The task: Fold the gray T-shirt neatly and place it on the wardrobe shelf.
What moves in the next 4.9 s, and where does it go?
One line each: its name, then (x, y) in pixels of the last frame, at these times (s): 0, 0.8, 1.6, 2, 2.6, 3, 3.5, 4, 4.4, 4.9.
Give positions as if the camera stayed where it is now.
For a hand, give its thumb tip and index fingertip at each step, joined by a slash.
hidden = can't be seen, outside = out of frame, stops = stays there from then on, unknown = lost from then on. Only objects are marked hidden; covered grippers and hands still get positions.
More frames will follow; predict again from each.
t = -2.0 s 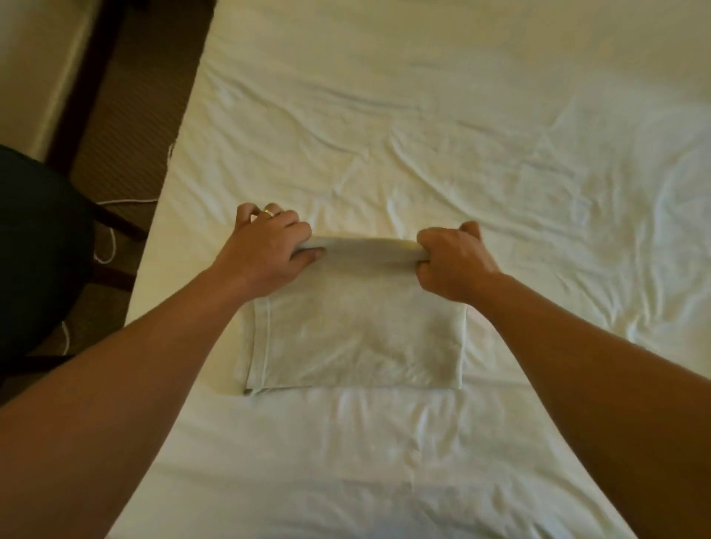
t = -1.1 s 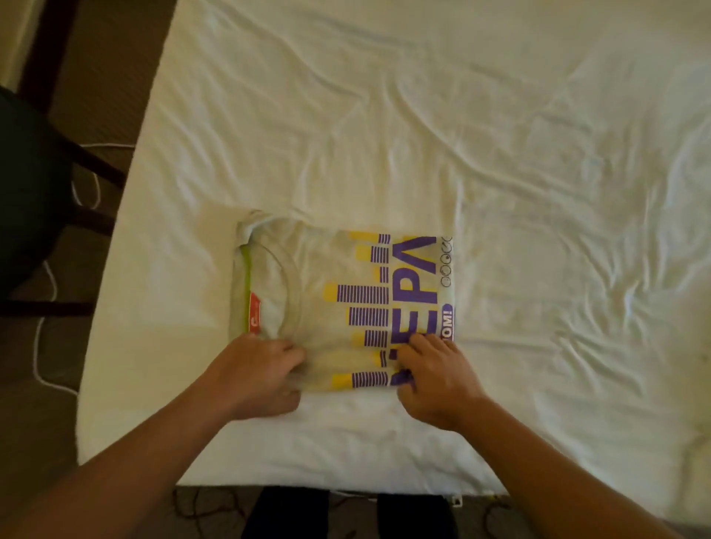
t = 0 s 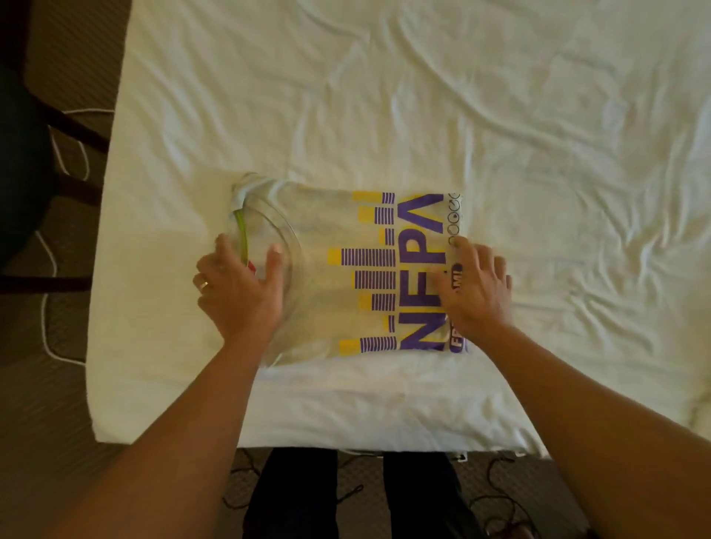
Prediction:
gray T-shirt with purple and yellow print: (350, 272) (330, 223) hidden hidden hidden hidden hidden hidden hidden hidden
left hand: (274, 250)/(226, 242) (215, 151)/(200, 145) unknown
right hand: (431, 267)/(456, 240) (480, 205)/(494, 205) unknown

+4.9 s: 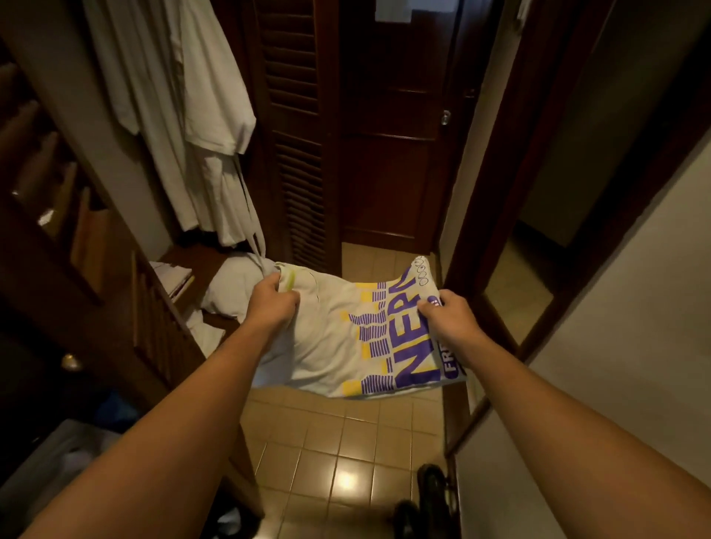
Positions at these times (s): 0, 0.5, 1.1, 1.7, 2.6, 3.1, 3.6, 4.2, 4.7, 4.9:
gray T-shirt with purple and yellow print: (355, 336) (323, 245) (273, 199) (231, 200) (180, 274) (139, 277) (141, 290) (146, 285) stops
left hand: (293, 298)/(298, 289) (276, 231)/(275, 226) (235, 203)/(235, 198) (195, 214)/(184, 204) (145, 284)/(131, 278) (103, 292)/(85, 288) (122, 314)/(105, 318) (137, 293)/(120, 293) (148, 300)/(132, 307) (157, 291)/(148, 296)
right hand: (417, 299)/(425, 299) (363, 224)/(366, 220) (293, 177)/(294, 175) (236, 181)/(231, 175) (188, 250)/(187, 248) (153, 251)/(149, 249) (158, 265)/(158, 264) (151, 273)/(142, 266) (164, 283)/(149, 273) (178, 278)/(171, 275)

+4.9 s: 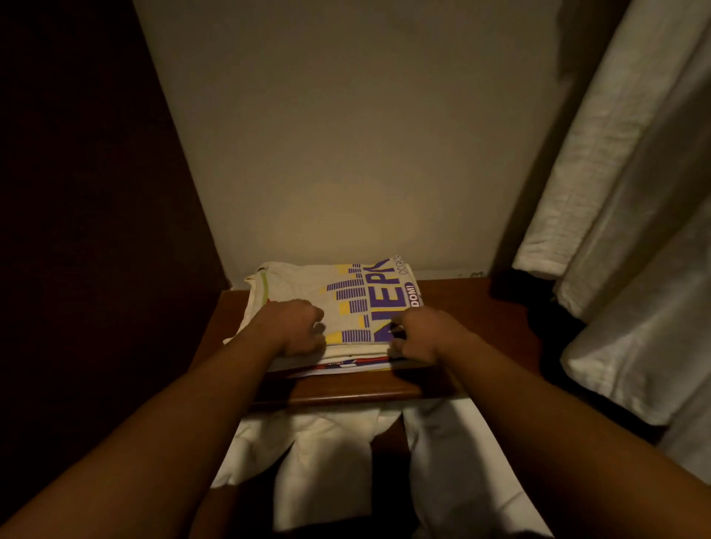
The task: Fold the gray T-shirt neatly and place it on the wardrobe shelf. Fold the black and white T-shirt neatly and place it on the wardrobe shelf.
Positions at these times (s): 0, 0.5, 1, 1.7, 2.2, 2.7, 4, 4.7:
right hand: (389, 344)/(393, 323) (419, 339)/(422, 331) unknown

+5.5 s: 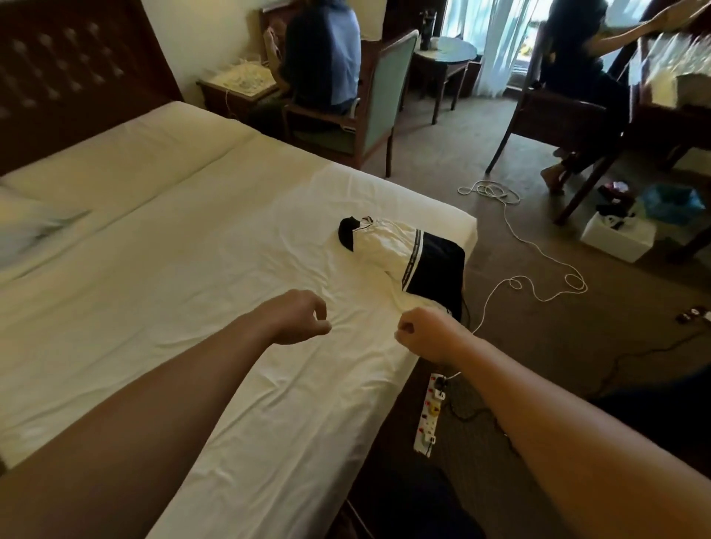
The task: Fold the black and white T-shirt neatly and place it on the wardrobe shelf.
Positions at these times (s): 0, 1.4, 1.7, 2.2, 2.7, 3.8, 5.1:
black and white long-sleeved T-shirt: (413, 262) (409, 245) (398, 229) (314, 209) (6, 144) hidden outside
left hand: (330, 325)/(321, 325) (313, 265)/(312, 268) (313, 253)/(311, 257) (259, 212)/(218, 183) outside unknown
right hand: (396, 333)/(402, 338) (368, 260)/(366, 262) (352, 244)/(352, 251) (241, 178)/(236, 169) outside unknown

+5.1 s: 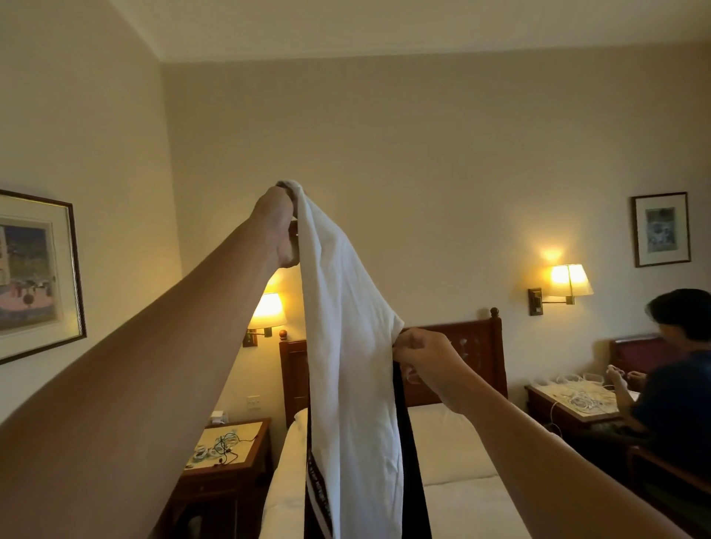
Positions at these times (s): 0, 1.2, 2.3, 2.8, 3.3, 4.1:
black and white long-sleeved T-shirt: (358, 411) (498, 536) outside (411, 402) (422, 508) outside
left hand: (303, 203)/(315, 201) (422, 415)/(403, 419) (352, 515)/(338, 511) (343, 325)/(333, 331) outside outside
right hand: (393, 355)/(389, 355) (409, 385)/(436, 383) (561, 512)/(564, 517) (503, 368)/(497, 369) outside outside

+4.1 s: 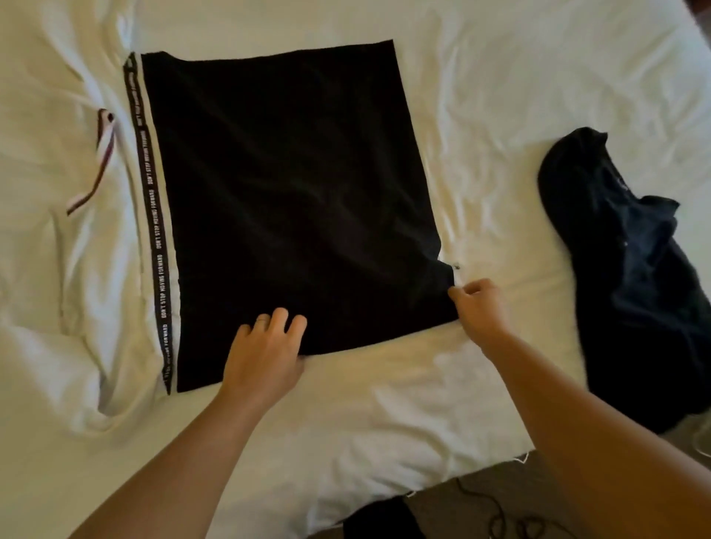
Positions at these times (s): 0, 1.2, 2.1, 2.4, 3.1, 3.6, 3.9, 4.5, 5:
black and white long-sleeved T-shirt: (250, 217) (264, 256) (328, 199) (287, 190) (279, 216) (244, 224) (204, 244) (173, 270) (140, 322)
left hand: (291, 367)/(288, 332) (309, 208)/(308, 209) (355, 73)/(342, 42) (389, 245)/(381, 231) (413, 337)/(420, 323) (104, 402)/(91, 374) (46, 426)/(52, 388) outside outside
right hand: (456, 289)/(461, 301) (429, 175)/(432, 165) (426, 59)/(435, 59) (450, 202)/(449, 213) (475, 296)/(478, 299) (252, 380)/(247, 345) (197, 423)/(213, 368) (200, 430)/(225, 366) (122, 485)/(132, 487)

